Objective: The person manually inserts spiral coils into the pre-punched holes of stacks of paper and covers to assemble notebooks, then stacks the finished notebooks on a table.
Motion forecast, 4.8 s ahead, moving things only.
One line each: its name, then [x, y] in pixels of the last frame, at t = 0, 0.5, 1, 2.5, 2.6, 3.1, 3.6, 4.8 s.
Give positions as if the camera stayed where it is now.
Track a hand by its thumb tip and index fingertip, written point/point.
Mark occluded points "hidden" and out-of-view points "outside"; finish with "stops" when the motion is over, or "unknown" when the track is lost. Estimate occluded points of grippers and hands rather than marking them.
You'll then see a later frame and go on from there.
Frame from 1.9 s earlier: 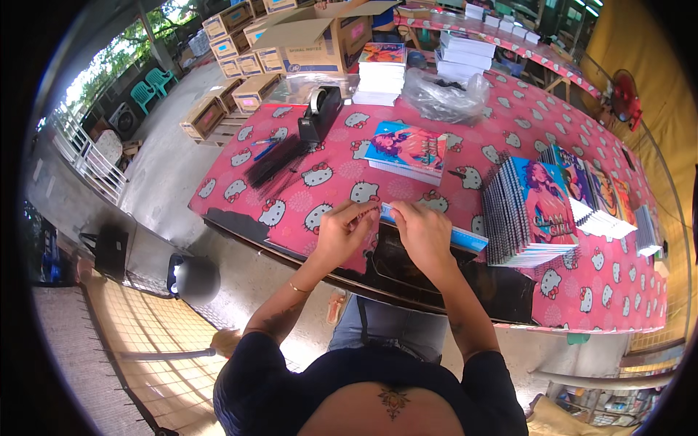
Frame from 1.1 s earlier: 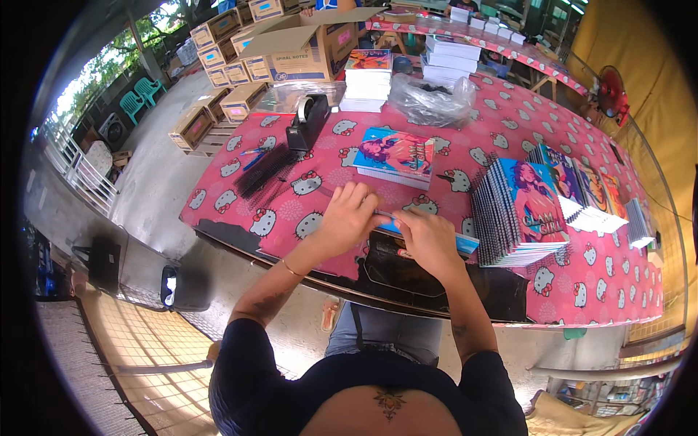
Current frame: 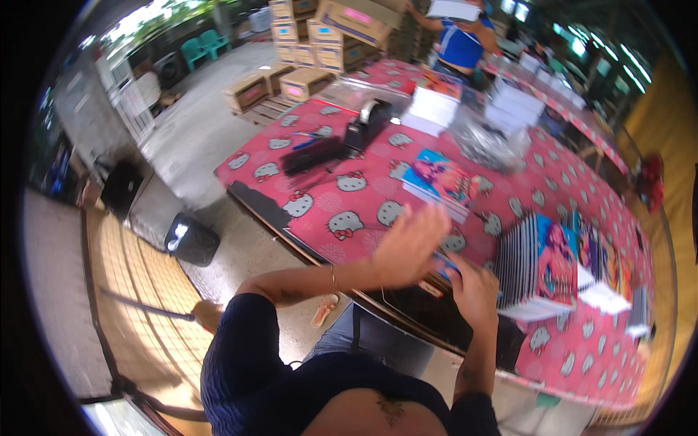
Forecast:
blue and pink notebook: [449, 268] [459, 279] [448, 271] [435, 255] [436, 254] [596, 233] [565, 263] [561, 262]
blue and pink notebook: [442, 179] [442, 179] [442, 179] [442, 179] [442, 179] [442, 179] [442, 179] [453, 252]
black spiral coil: [401, 237] [409, 242] [428, 246] [442, 250] [444, 252] [576, 223] [538, 261] [544, 253]
left hand: [434, 281]/[446, 235] [435, 296]/[452, 253] [439, 278]/[456, 235] [459, 282]/[465, 272] [455, 285]/[467, 274] [599, 211]/[595, 184] [568, 223]/[575, 199] [466, 265]/[489, 256]
right hand: [450, 271]/[452, 254] [473, 290]/[495, 266] [456, 284]/[470, 272] [474, 287]/[477, 284] [474, 283]/[480, 283] [531, 299]/[577, 271] [546, 283]/[573, 267] [458, 286]/[473, 271]

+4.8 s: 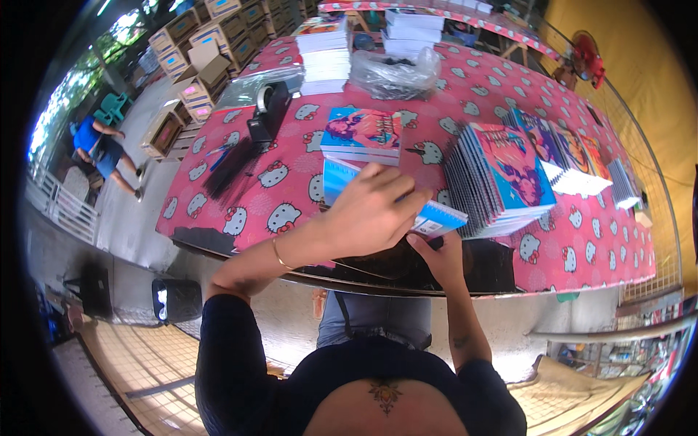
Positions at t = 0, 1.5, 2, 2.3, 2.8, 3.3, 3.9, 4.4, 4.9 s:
blue and pink notebook: [395, 202] [402, 216] [402, 217] [403, 217] [405, 221] [403, 221] [397, 219] [403, 220] [396, 222]
black spiral coil: hidden [317, 209] [305, 206] [303, 204] [308, 202] [313, 200] [319, 198] [337, 201] [351, 205]
left hand: [407, 213]/[426, 194] [335, 209]/[334, 196] [341, 212]/[339, 201] [345, 209]/[344, 195] [349, 215]/[345, 201] [372, 231]/[345, 188] [381, 226]/[370, 180] [394, 242]/[389, 191] [399, 232]/[396, 185]
right hand: [414, 233]/[423, 213] [358, 206]/[361, 201] [356, 210]/[359, 206] [359, 211]/[359, 205] [371, 214]/[370, 208] [371, 215]/[369, 207] [401, 223]/[394, 209] [404, 229]/[401, 198] [420, 233]/[424, 224]

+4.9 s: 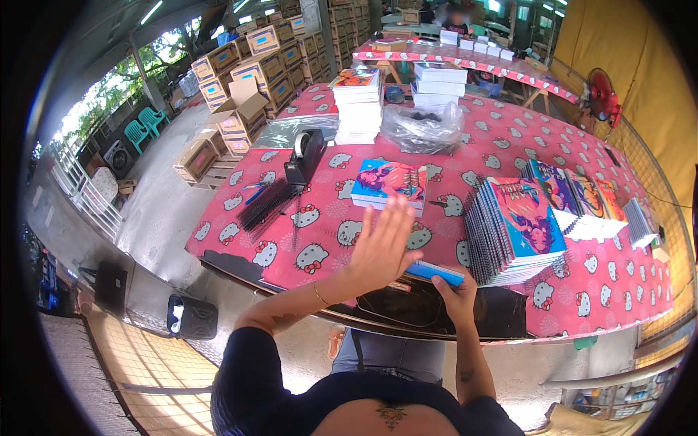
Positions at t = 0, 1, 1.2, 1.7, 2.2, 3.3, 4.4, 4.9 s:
blue and pink notebook: [417, 269] [395, 258] [397, 256] [399, 258] [524, 168] [524, 214] stops
tall stack of orange unbound notebooks: [358, 106] [358, 106] [358, 106] [358, 106] [358, 106] [362, 109] [345, 128] [353, 127]
black spiral coil: [376, 250] [385, 243] [392, 247] [399, 253] hidden hidden hidden hidden
left hand: [418, 277]/[418, 234] [432, 286]/[433, 243] [431, 288]/[435, 260] [426, 277]/[430, 265] [484, 185]/[503, 178] [341, 140]/[333, 139] [337, 171]/[321, 166] [345, 165]/[343, 167]
right hand: [437, 279]/[442, 271] [425, 281]/[424, 270] [427, 279]/[427, 267] [444, 270]/[453, 269] [565, 255]/[585, 242] [373, 145]/[379, 140] [382, 161]/[380, 154] [376, 145]/[376, 138]

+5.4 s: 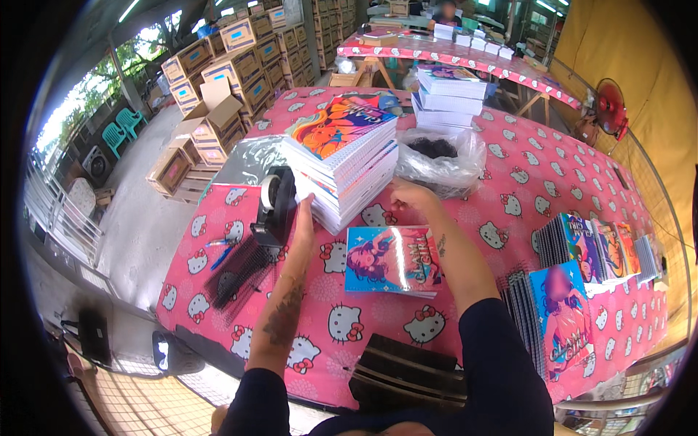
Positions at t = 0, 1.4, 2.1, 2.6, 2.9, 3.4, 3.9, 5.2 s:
blue and pink notebook: [393, 258] [455, 336] [430, 382] [422, 395] [429, 379] [431, 380] [430, 384] [409, 383]
small stack of blue unbound notebooks: [393, 265] [457, 285] [393, 272] stops
tall stack of orange unbound notebooks: [342, 159] [352, 182] stops
clear plastic sheets: [253, 160] [253, 160] [253, 160] [253, 160] [253, 160] [253, 160] [253, 160] [243, 187]
black spiral coil: hidden hidden hidden [254, 282] [307, 329] [331, 366] [323, 364] [328, 371]
left hand: [309, 196]/[315, 196] [414, 332]/[428, 321] [386, 378]/[376, 350] [264, 256]/[260, 251] [333, 323]/[333, 311] [355, 368]/[353, 358] [374, 368]/[370, 352] [261, 199]/[258, 197]
right hand: [392, 202]/[384, 177] [468, 350]/[489, 323] [445, 387]/[464, 361] [443, 396]/[467, 377] [385, 372]/[386, 364] [383, 371]/[383, 365] [399, 378]/[399, 370] [409, 388]/[403, 374]

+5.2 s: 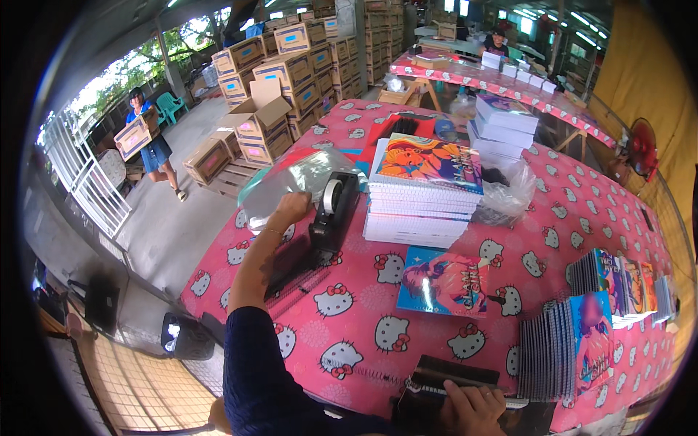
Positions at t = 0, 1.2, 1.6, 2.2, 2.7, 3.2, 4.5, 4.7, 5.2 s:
blue and pink notebook: [458, 390] [481, 407] [485, 405] [478, 413] [462, 393] [455, 390] [467, 415] [599, 431] [600, 348]
clear plastic sheets: [294, 187] [271, 219] stops
black spiral coil: [376, 376] [397, 366] [404, 371] [433, 377] [440, 381] [442, 378] [468, 404] outside [578, 360]
left hand: [311, 203]/[308, 200] [436, 398]/[433, 364] [442, 382]/[449, 351] [452, 406]/[469, 375] [455, 416]/[479, 388] [462, 412]/[481, 379] [466, 390]/[490, 376] [594, 378]/[614, 345] [603, 307]/[612, 272]
right hand: [453, 397]/[452, 382] [467, 394]/[468, 384] [476, 392]/[475, 383] [483, 403]/[504, 386] [482, 395]/[499, 377] [476, 397]/[474, 386] [517, 408]/[532, 398] outside/[607, 411] [607, 352]/[627, 320]

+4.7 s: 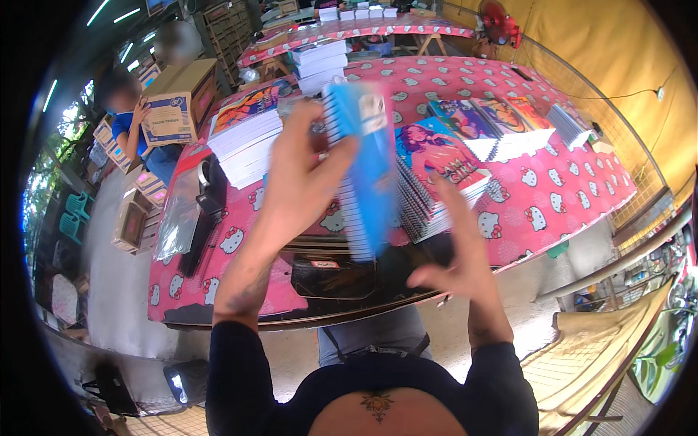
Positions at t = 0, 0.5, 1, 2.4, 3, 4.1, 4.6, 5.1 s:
blue and pink notebook: [360, 163] [441, 154] [430, 153] stops
blue and pink notebook: [296, 183] [296, 183] [296, 183] [329, 243] [346, 236] [354, 233] [343, 228] [348, 237]
black spiral coil: [344, 174] [415, 171] [403, 166] hidden hidden hidden hidden hidden
black spiral coil: hidden hidden hidden [230, 243] [264, 262] [272, 257] [283, 249] [300, 242]
left hand: [351, 143]/[349, 113] [431, 128]/[421, 98] [294, 206]/[296, 195] [241, 236]/[236, 230] [283, 257]/[279, 245] [310, 246]/[288, 215] [334, 257]/[301, 222] [343, 265]/[320, 225]
right hand: [414, 248]/[444, 177] [466, 159]/[472, 126] [368, 233]/[370, 186] [334, 253]/[336, 221] [295, 247]/[297, 240] [314, 237]/[305, 230] [340, 236]/[331, 224] [346, 242]/[337, 231]

